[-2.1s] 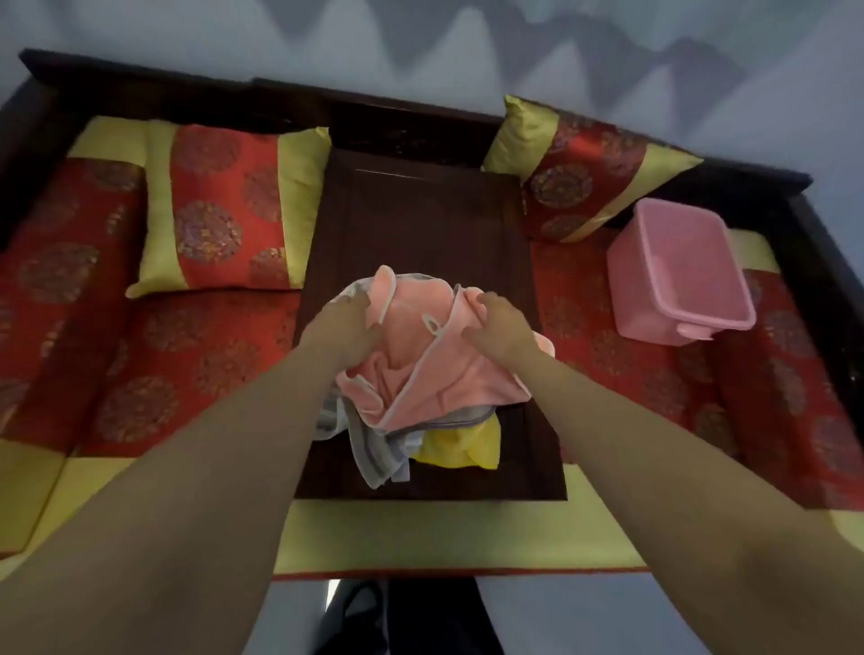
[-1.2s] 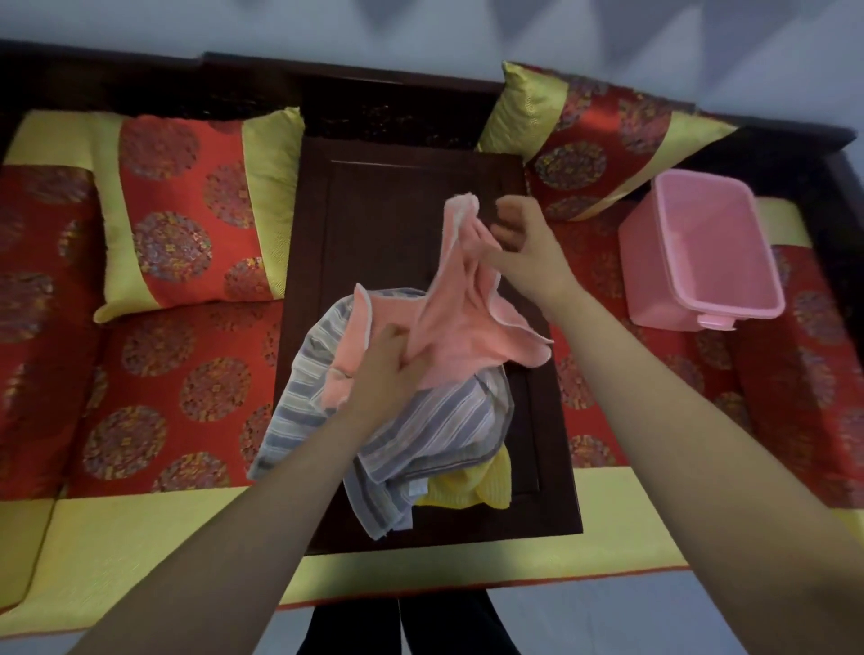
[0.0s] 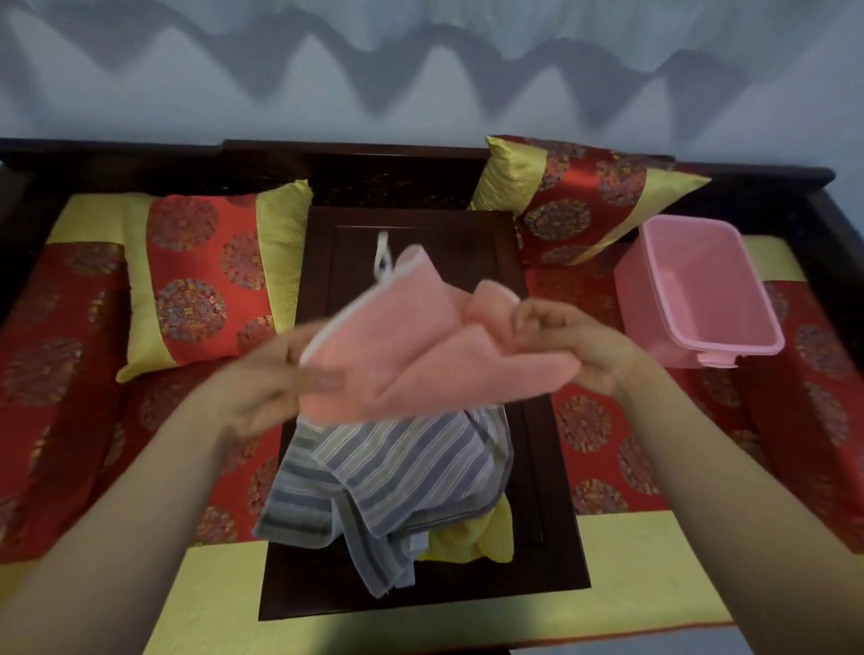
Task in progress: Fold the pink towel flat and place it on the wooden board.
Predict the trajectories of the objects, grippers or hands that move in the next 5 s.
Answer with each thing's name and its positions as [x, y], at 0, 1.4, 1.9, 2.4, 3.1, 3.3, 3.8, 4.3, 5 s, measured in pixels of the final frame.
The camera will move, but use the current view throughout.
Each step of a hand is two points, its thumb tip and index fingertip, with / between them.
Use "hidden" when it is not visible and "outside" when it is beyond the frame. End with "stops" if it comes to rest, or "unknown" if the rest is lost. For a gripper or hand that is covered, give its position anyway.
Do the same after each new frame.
pink towel: [425, 348] [427, 443] [430, 424] [425, 458] [423, 455] [422, 453] [414, 449] [418, 335] [408, 247]
left hand: [345, 396]/[377, 349] [451, 308]/[402, 317] [393, 335]/[414, 322] [388, 414]/[406, 403] [385, 383]/[373, 388] [352, 359]/[335, 374] [345, 350]/[348, 364] [331, 257]/[322, 254] [279, 177]/[262, 141]
right hand: [514, 339]/[518, 330] [486, 326]/[500, 328] [523, 347]/[521, 358] [510, 457]/[493, 450] [507, 384]/[500, 387] [515, 379]/[514, 382] [496, 387]/[498, 387] [573, 284]/[553, 277] [567, 187]/[571, 176]

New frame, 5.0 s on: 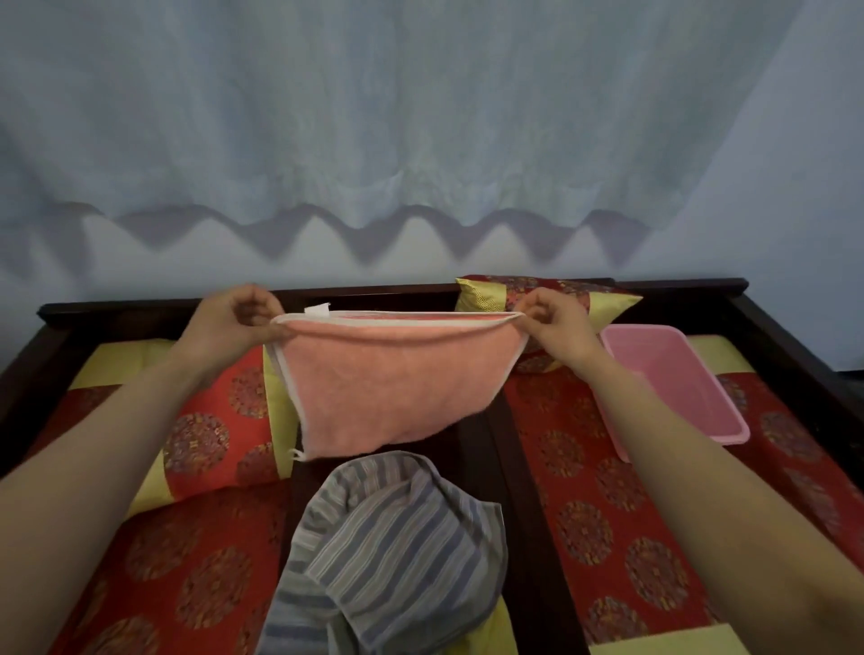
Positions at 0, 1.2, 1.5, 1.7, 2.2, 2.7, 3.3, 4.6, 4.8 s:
pink towel: [396, 378] [384, 464] [380, 452] [380, 449] [380, 462] [381, 426] [400, 368] [392, 362] [392, 363]
left hand: [296, 335]/[286, 313] [302, 454]/[311, 456] [324, 488]/[325, 493] [316, 520]/[318, 525] [319, 489]/[301, 526] [329, 457]/[334, 437] [346, 369]/[328, 361] [381, 403]/[372, 375] [381, 399]/[370, 370]
right hand: [515, 323]/[516, 316] [453, 429]/[453, 434] [453, 480]/[453, 488] [454, 473]/[453, 482] [454, 456]/[477, 477] [465, 446]/[461, 445] [466, 372]/[474, 361] [413, 398]/[410, 374] [415, 395]/[412, 370]

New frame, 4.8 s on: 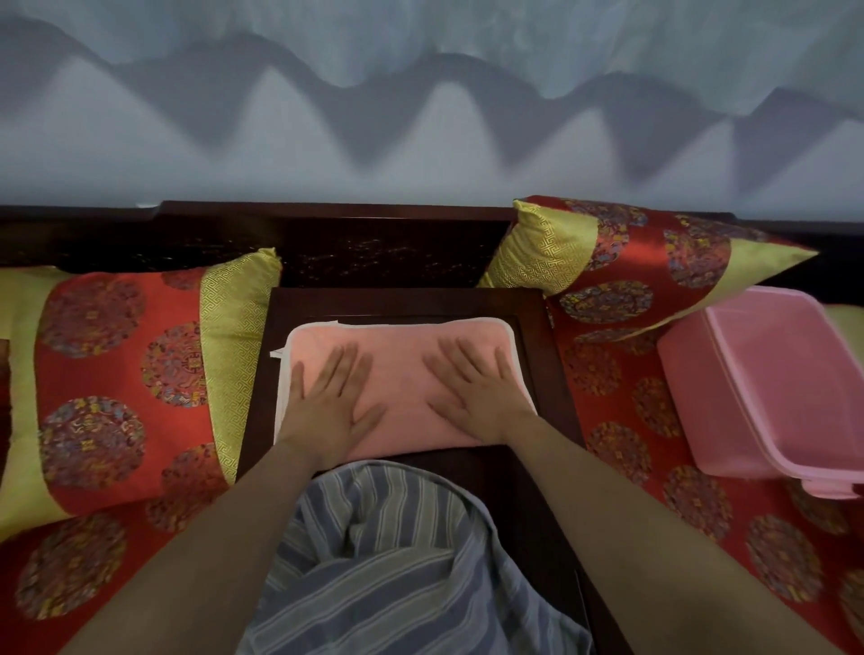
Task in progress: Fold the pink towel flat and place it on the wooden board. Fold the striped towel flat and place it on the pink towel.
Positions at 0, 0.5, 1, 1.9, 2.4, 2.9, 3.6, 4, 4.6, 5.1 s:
gray striped towel: [402, 570] [391, 617] outside [325, 606] outside outside [383, 617] [401, 589] [397, 594] [384, 613]
left hand: [379, 403]/[363, 349] [301, 548]/[286, 510] [413, 609]/[419, 562] unknown
right hand: [434, 397]/[431, 351] [462, 509]/[475, 518] [478, 458]/[461, 429] [713, 393]/[604, 373] unknown

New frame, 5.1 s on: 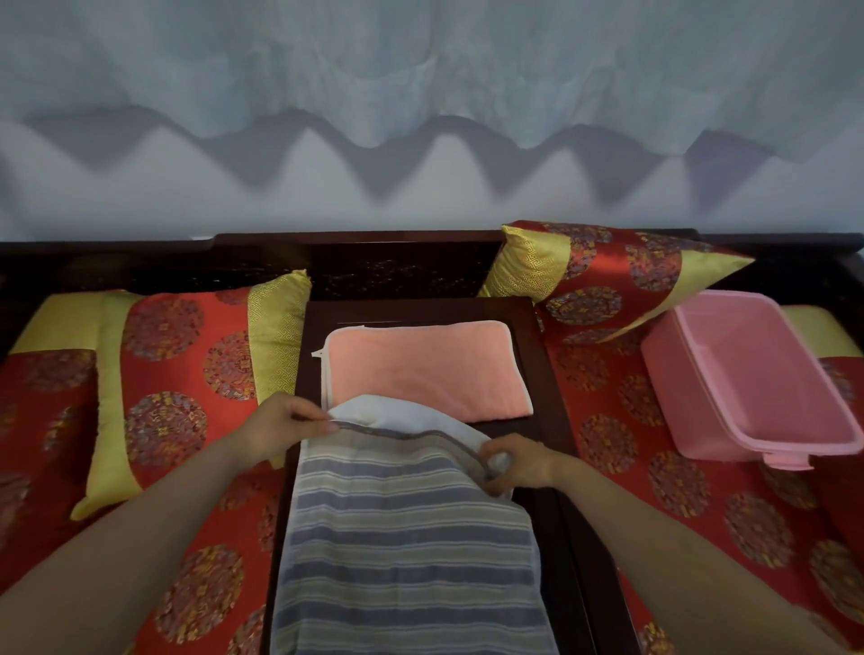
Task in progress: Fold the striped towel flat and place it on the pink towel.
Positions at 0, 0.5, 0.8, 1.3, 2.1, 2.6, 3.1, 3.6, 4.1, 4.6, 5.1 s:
gray striped towel: [409, 540] [425, 481] [392, 343] [401, 372] [429, 612] [433, 589] [445, 582] [444, 582] [441, 577] [435, 594] outside
left hand: [333, 432]/[334, 428] [232, 333]/[233, 333] [110, 188]/[128, 204] [144, 247]/[126, 248] outside [325, 496]/[320, 512] [314, 478]/[317, 483] [340, 462]/[338, 462] [325, 428]/[327, 425] [299, 461]/[302, 460] outside
right hand: [478, 498]/[476, 477] [613, 355]/[627, 342] [646, 265]/[675, 253] [636, 218]/[624, 214] outside [501, 451]/[509, 461] [540, 421]/[550, 432] [544, 423]/[552, 432] [542, 428]/[556, 422] [551, 452]/[557, 441] outside

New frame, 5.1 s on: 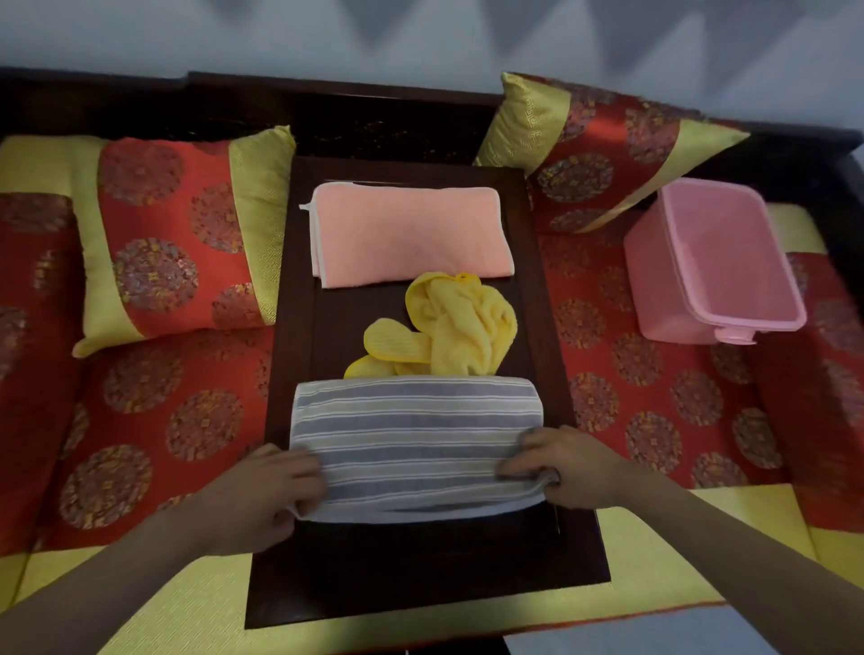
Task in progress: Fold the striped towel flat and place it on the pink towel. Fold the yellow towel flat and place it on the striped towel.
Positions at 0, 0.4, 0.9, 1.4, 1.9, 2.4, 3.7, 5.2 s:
gray striped towel: [419, 448] [417, 457] [414, 442] [405, 232] [409, 219] [405, 208] [407, 191] [440, 156]
yellow towel: [443, 332] [443, 332] [443, 332] [443, 332] [443, 332] [443, 332] [443, 332] [421, 370]
left hand: [280, 530]/[297, 518] [330, 477]/[328, 479] [311, 397]/[311, 383] [275, 188]/[262, 175] [343, 231]/[331, 239] [349, 239]/[318, 182] [318, 199]/[311, 210] [367, 427]/[367, 398]
right hand: [549, 482]/[495, 469] [508, 456]/[512, 456] [514, 442]/[509, 417] [516, 231]/[508, 219] [502, 222]/[513, 230] [471, 222]/[487, 179] [495, 184]/[503, 185] [487, 324]/[472, 356]

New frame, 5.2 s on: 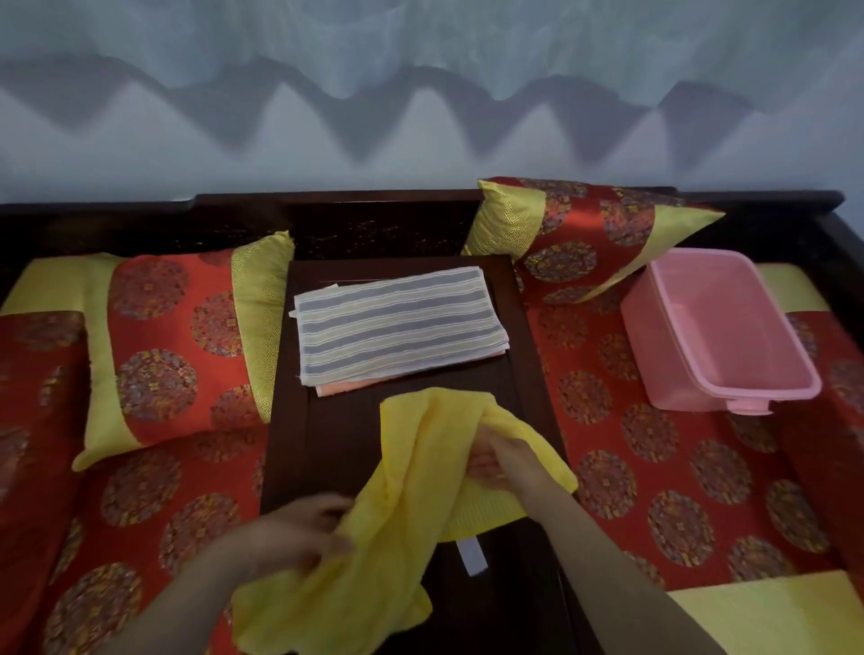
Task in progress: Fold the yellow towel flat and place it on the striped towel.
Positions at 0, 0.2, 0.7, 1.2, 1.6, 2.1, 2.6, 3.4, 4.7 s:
yellow towel: [402, 516] [403, 512] [395, 504] [405, 404] [348, 339] [331, 347] [301, 298] [420, 392] [428, 507]
left hand: [355, 562]/[359, 519] [403, 482]/[381, 455] [407, 482]/[391, 468] [352, 354]/[361, 339] [234, 234]/[251, 221] [227, 232]/[219, 225] [204, 86]/[175, 72] [232, 514]/[253, 456] [353, 391]/[352, 383]
right hand: [480, 427]/[469, 462] [474, 445]/[461, 444] [417, 434]/[418, 451] [488, 346]/[446, 365] [475, 387]/[458, 435] [409, 397]/[416, 399] [382, 333]/[397, 361] [579, 479]/[555, 443] [482, 374]/[487, 368]

